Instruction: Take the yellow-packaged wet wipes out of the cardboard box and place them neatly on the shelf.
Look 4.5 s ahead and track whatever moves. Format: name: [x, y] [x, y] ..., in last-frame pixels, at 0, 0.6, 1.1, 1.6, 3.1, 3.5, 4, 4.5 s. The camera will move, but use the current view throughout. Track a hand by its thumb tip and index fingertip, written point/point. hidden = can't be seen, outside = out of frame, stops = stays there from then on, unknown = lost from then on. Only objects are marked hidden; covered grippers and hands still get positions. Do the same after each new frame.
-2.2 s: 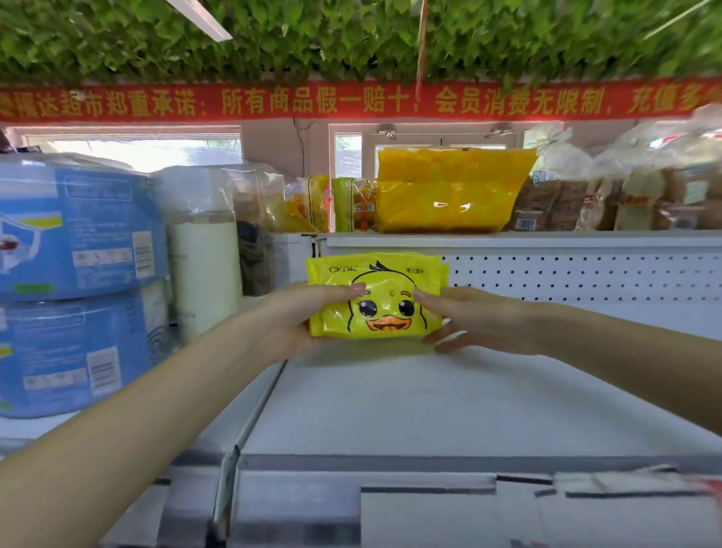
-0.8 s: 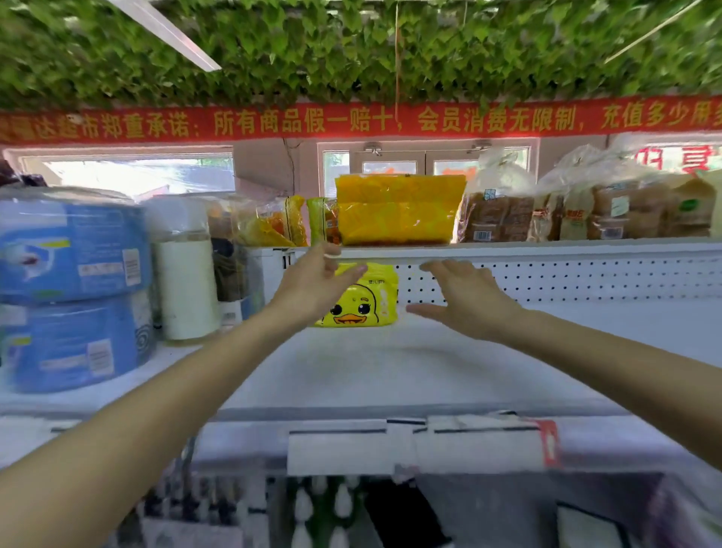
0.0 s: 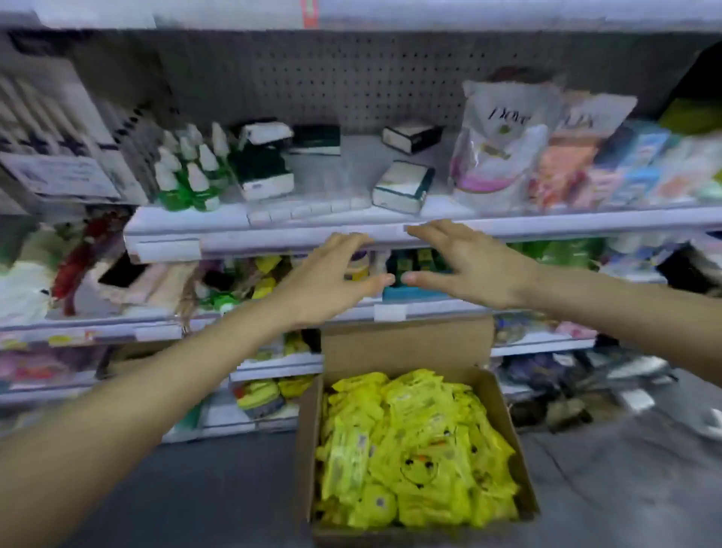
yellow duck wet wipes pack: [420, 469] [420, 469] [426, 477] [438, 473] [359, 486] [394, 455] [336, 436] [55, 279]
yellow duck wet wipes pack: hidden hidden hidden hidden [419, 479] [415, 455] [371, 434] [18, 311]
left hand: [392, 274]/[375, 234] [372, 443]/[361, 436] [403, 460]/[395, 454] [414, 462]/[401, 443] [365, 472]/[362, 461] [413, 451]/[409, 448] [365, 430]/[362, 413] [117, 280]/[131, 264]
right hand: [396, 273]/[403, 221] [432, 447]/[450, 445] [433, 465]/[449, 483] [444, 468]/[455, 458] [420, 467]/[414, 462] [433, 450]/[415, 435] [386, 430]/[392, 408] [161, 306]/[198, 271]

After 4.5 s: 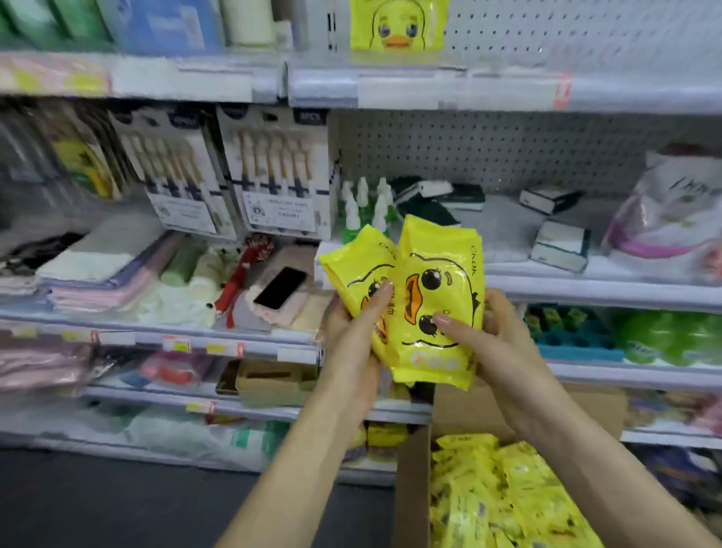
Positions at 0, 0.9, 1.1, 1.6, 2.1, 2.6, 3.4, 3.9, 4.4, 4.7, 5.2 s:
yellow duck wet wipes pack: [365, 285] outside outside outside outside outside [386, 6] outside hidden hidden hidden
yellow duck wet wipes pack: [438, 303] outside outside outside outside outside hidden hidden hidden hidden hidden
left hand: [394, 292]/[390, 281] outside outside outside outside outside [373, 15]/outside outside [511, 428]/[485, 401] [464, 501]/[446, 493] [470, 526]/[453, 520]
right hand: [431, 318]/[448, 293] outside outside [408, 2]/outside outside outside [424, 3]/outside [544, 50]/outside [552, 437]/[558, 424] [517, 520]/[525, 524] [488, 530]/[487, 527]

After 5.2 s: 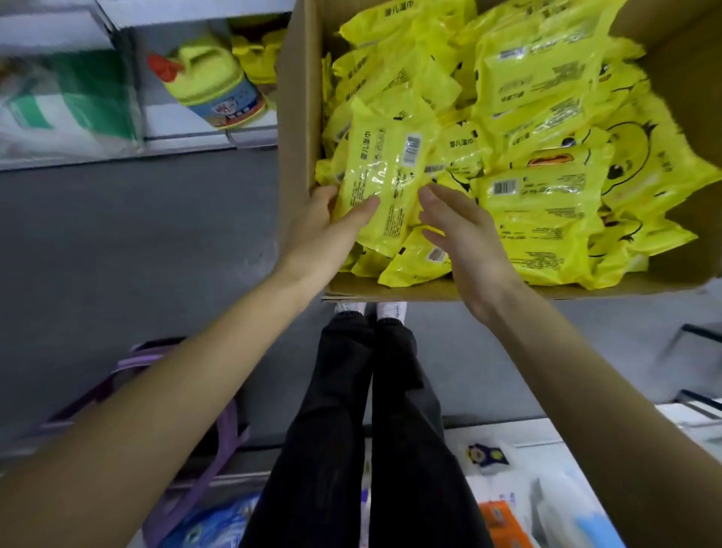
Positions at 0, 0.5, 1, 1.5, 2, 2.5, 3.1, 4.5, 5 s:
yellow duck wet wipes pack: [384, 175] [437, 179] [479, 164] [472, 216] [454, 181] [436, 190] [428, 202] [397, 243] [367, 254]
yellow duck wet wipes pack: [541, 190] [541, 190] [541, 190] [541, 190] [541, 190] [540, 185] [543, 185] [595, 126] [483, 183]
left hand: [383, 190]/[360, 183] [392, 149]/[429, 165] [445, 158]/[429, 167] [466, 209]/[456, 197] [418, 185]/[416, 176] [412, 190]/[399, 187] [402, 197]/[393, 191] [371, 228]/[372, 220] [351, 239]/[355, 228]
right hand: [419, 190]/[421, 183] [448, 153]/[440, 168] [491, 164]/[463, 170] [471, 185]/[486, 187] [575, 171]/[573, 201] [542, 177]/[555, 204] [573, 173]/[589, 182] [605, 115]/[634, 98] [513, 162]/[515, 171]

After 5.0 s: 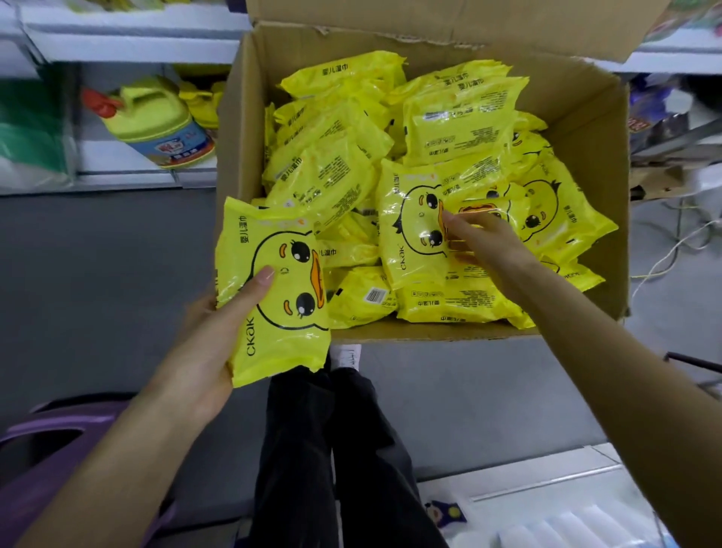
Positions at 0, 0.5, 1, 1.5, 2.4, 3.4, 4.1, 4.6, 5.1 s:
yellow duck wet wipes pack: [276, 290] [256, 269] hidden hidden hidden hidden hidden hidden hidden
yellow duck wet wipes pack: [415, 226] [452, 181] hidden hidden hidden hidden hidden hidden hidden
left hand: [274, 276]/[284, 266] [244, 238]/[257, 232] unknown
right hand: [441, 208]/[446, 217] [428, 191]/[426, 200] unknown

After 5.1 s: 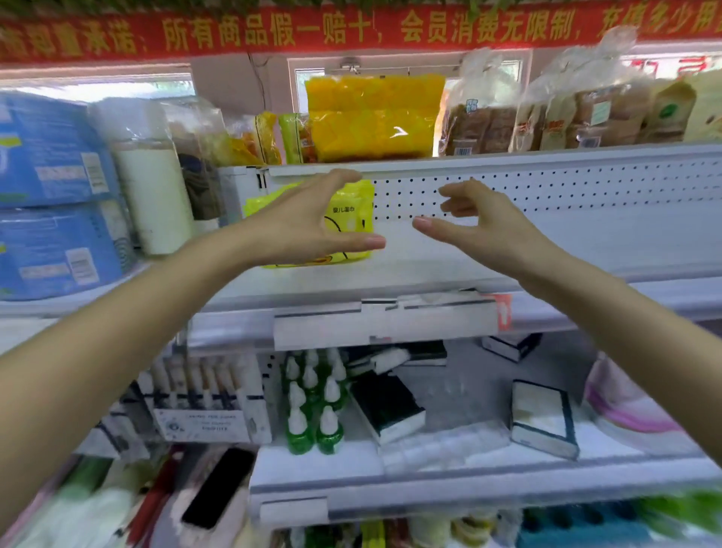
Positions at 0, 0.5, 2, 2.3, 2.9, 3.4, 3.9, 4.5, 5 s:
left hand: [387, 240]/[367, 171] [704, 542]/[601, 407] outside outside outside outside outside outside outside
right hand: [413, 214]/[435, 185] [645, 478]/[620, 403] outside outside outside outside outside outside outside

